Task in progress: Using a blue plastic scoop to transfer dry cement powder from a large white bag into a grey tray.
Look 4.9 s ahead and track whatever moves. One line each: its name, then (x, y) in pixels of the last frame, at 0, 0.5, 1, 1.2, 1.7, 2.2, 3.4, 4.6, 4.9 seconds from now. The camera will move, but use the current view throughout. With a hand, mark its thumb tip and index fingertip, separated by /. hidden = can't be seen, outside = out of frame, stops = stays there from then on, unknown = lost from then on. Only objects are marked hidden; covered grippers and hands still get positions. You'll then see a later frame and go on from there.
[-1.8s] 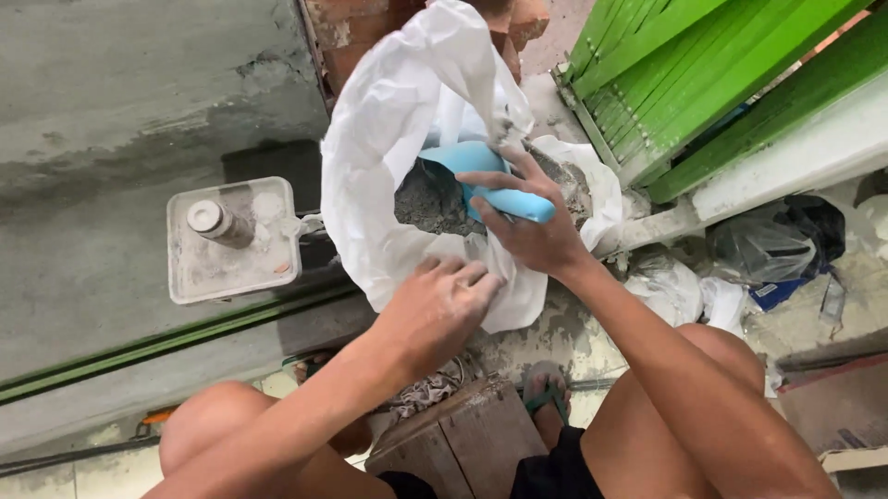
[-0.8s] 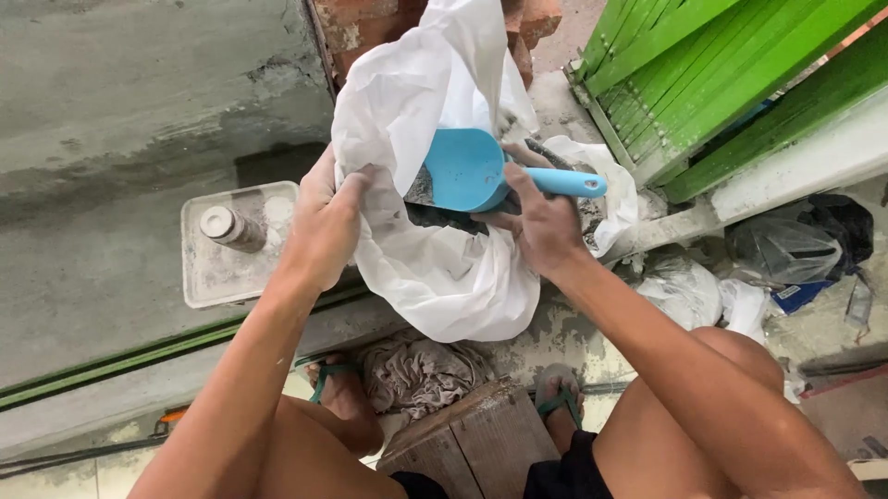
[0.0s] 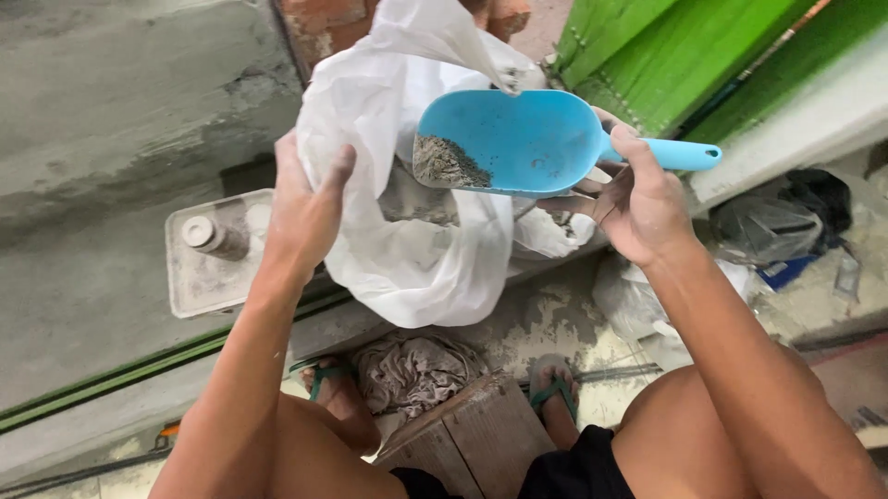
blue plastic scoop: (534, 143) (705, 167) (617, 183) (596, 178) (649, 118) (670, 60) (442, 177) (450, 181) (454, 173)
large white plastic bag: (409, 169) (391, 164) (391, 164) (391, 164) (391, 164) (391, 164) (393, 193) (396, 185) (391, 182)
left hand: (360, 142)/(323, 122) (598, 304)/(624, 258) (565, 221)/(524, 222) (542, 215)/(514, 220) (571, 253)/(534, 215) (443, 260)/(445, 261) (315, 231)/(333, 199) (317, 202)/(358, 212) (308, 195)/(349, 207)
right hand: (617, 134)/(591, 113) (804, 173)/(758, 160) (623, 194)/(629, 155) (597, 202)/(592, 172) (679, 124)/(699, 86) (830, 109)/(787, 41) (456, 202)/(436, 191) (481, 165)/(479, 142) (504, 155)/(502, 138)

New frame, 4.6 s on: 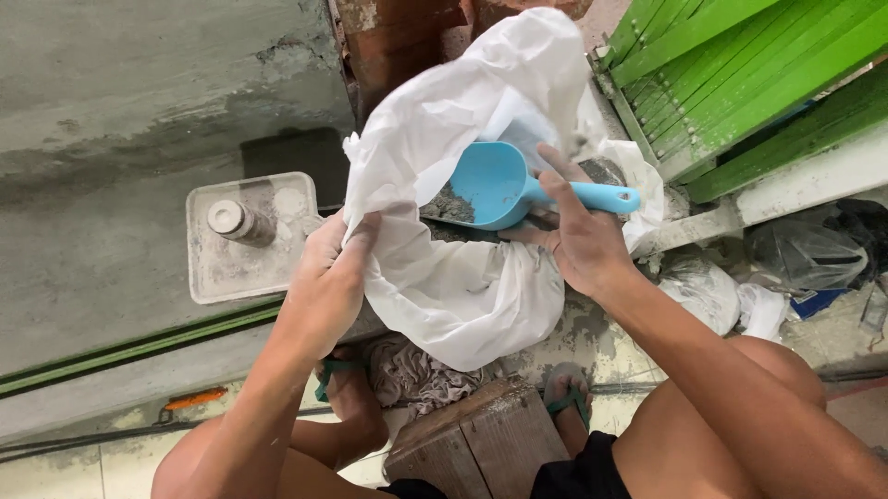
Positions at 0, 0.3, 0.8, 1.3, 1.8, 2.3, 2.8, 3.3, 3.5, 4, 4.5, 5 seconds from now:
blue plastic scoop: (502, 186) (506, 178) (542, 158) (670, 177) (743, 216) (674, 194) (673, 210) (746, 166) (816, 118) (647, 205) (458, 205) (490, 182)
large white plastic bag: (461, 197) (457, 193) (441, 186) (441, 179) (441, 179) (441, 179) (441, 179) (441, 179) (441, 179) (441, 179) (441, 198) (461, 197)
left hand: (371, 209)/(412, 220) (363, 200)/(403, 214) (334, 202)/(343, 196) (352, 186)/(264, 118) (643, 327)/(606, 270) (553, 233)/(537, 238) (576, 254)/(570, 245) (625, 262)/(618, 240) (652, 351)/(639, 285) (386, 171)/(316, 93) (354, 195)/(368, 178) (377, 191)/(397, 168)
right hand: (542, 174)/(536, 146) (568, 164)/(562, 143) (651, 143)/(617, 123) (795, 178)/(747, 162) (842, 221)/(815, 203) (668, 226)/(668, 194) (692, 212)/(700, 183) (783, 169)/(791, 135) outside (820, 250)/(765, 183) (465, 208)/(455, 191) (550, 165)/(533, 154)

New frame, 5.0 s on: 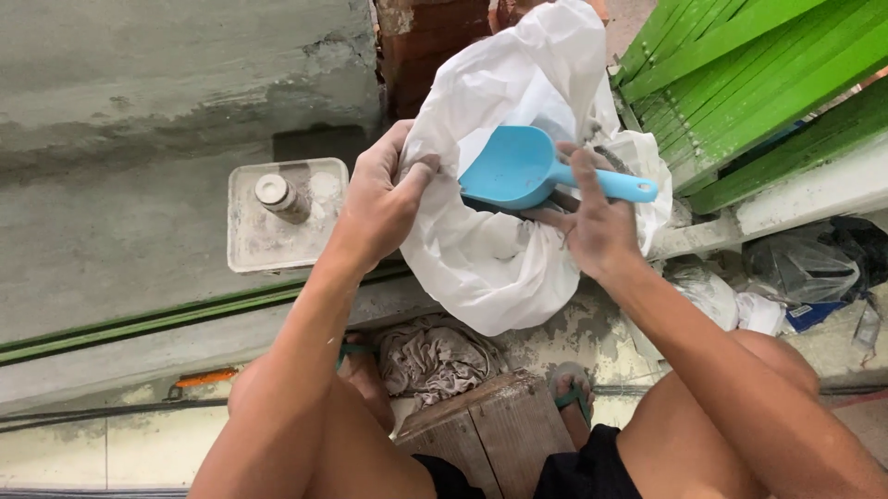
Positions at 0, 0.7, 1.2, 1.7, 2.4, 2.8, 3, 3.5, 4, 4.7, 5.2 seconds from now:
blue plastic scoop: (522, 169) (618, 137) (779, 180) (725, 187) (713, 126) (628, 204) (575, 202) (563, 197) (545, 177) (533, 187) (561, 160)
large white plastic bag: (502, 173) (498, 156) (526, 157) (526, 157) (477, 169) (469, 172) (474, 166) (467, 191) (467, 181) (468, 179) (472, 164)
left hand: (432, 159)/(451, 140) (412, 121)/(423, 105) (480, 141)/(455, 63) (610, 335)/(610, 277) (470, 91)/(440, 73) (397, 63)/(393, 104) (394, 50)/(394, 88) (485, 291)/(490, 227) (476, 286)/(503, 278) (470, 282)/(509, 263) (500, 237)/(504, 210)
right hand: (580, 153)/(562, 146) (754, 149)/(701, 129) outside/(859, 197) (714, 222)/(723, 189) outside/(858, 126) (763, 283)/(780, 169) (625, 284)/(616, 235) (534, 203)/(539, 175) (540, 205)/(536, 190) (559, 176)/(540, 174) (622, 149)/(604, 129)

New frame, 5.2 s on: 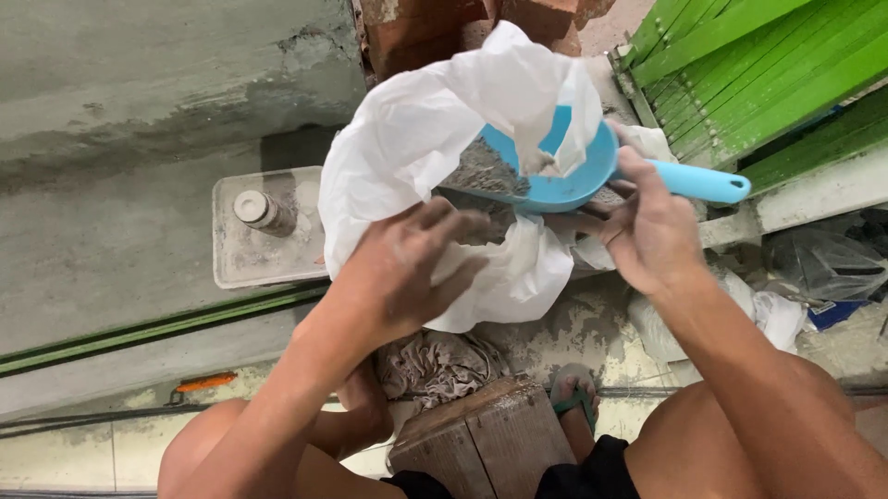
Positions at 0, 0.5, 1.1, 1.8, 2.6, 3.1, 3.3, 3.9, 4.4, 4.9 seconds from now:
blue plastic scoop: (555, 166) (602, 180) (821, 238) (693, 216) (748, 175) (788, 141) (686, 207) (489, 202) (502, 198) (476, 223)
large white plastic bag: (451, 180) (445, 175) (448, 183) (448, 183) (448, 183) (448, 183) (448, 183) (439, 198) (428, 205) (444, 199)
left hand: (484, 260)/(489, 228) (454, 164)/(418, 100) (587, 219)/(598, 212) (595, 240)/(608, 235) (568, 255)/(571, 255) (647, 336)/(673, 313) (423, 143)/(377, 77) (363, 221)/(374, 240) (340, 270)/(343, 277) (362, 248)/(382, 258)
right hand: (623, 156)/(604, 130) (694, 169)/(661, 147) outside/(880, 249) (694, 220)/(706, 187) (771, 184)/(804, 141) outside (810, 247)/(765, 174) (491, 217)/(490, 193) (500, 228)/(478, 200) (491, 255)/(475, 220)

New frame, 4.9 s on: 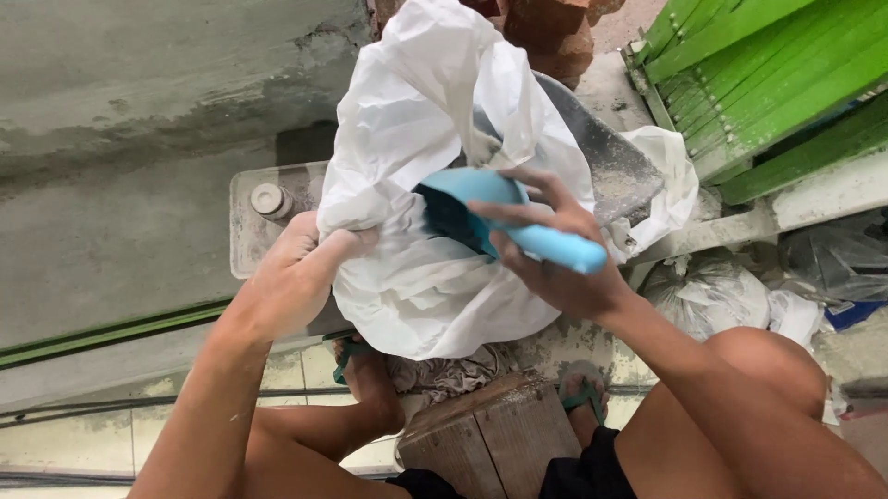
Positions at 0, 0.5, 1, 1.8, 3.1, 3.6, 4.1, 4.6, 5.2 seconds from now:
blue plastic scoop: (483, 212) (523, 173) (584, 144) (776, 215) (782, 134) (514, 205) (515, 190) (494, 211) (520, 158)
large white plastic bag: (451, 187) (462, 182) (451, 171) (436, 192) (436, 192) (437, 197) (468, 196) (456, 204) (448, 184)
left hand: (372, 234)/(391, 246) (380, 223)/(414, 226) (345, 171)/(364, 171) (690, 343)/(670, 267) (646, 345)/(659, 324) (366, 174)/(337, 141) (385, 216)/(416, 184) (377, 208)/(397, 205) (352, 154)/(359, 125)
right hand: (497, 243)/(481, 209) (579, 166)/(563, 130) (689, 143)/(658, 110) (844, 221)/(828, 196) outside (531, 256)/(519, 229) (524, 234)/(505, 211) (519, 221)/(503, 202) (614, 149)/(580, 127)

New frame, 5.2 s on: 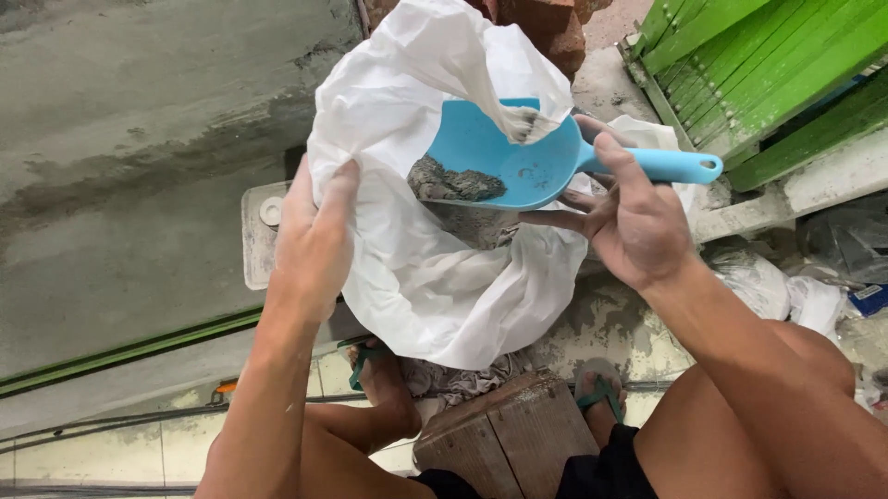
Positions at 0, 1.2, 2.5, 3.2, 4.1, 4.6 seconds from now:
blue plastic scoop: (513, 157) (708, 183) (476, 212) (494, 215) (555, 168) (495, 204)
large white plastic bag: (447, 187) (366, 199) (464, 214) (447, 214) (457, 167) (478, 201)
left hand: (346, 162)/(355, 135) (610, 258)/(556, 228) (379, 160)/(395, 171) (437, 150)/(404, 1) (432, 155)/(312, 66) (385, 179)/(393, 132)
right hand: (604, 141)/(571, 123) (738, 192)/(755, 160) (504, 250)/(461, 237) (518, 251)/(486, 237) (557, 206)/(546, 178) (515, 217)/(502, 194)

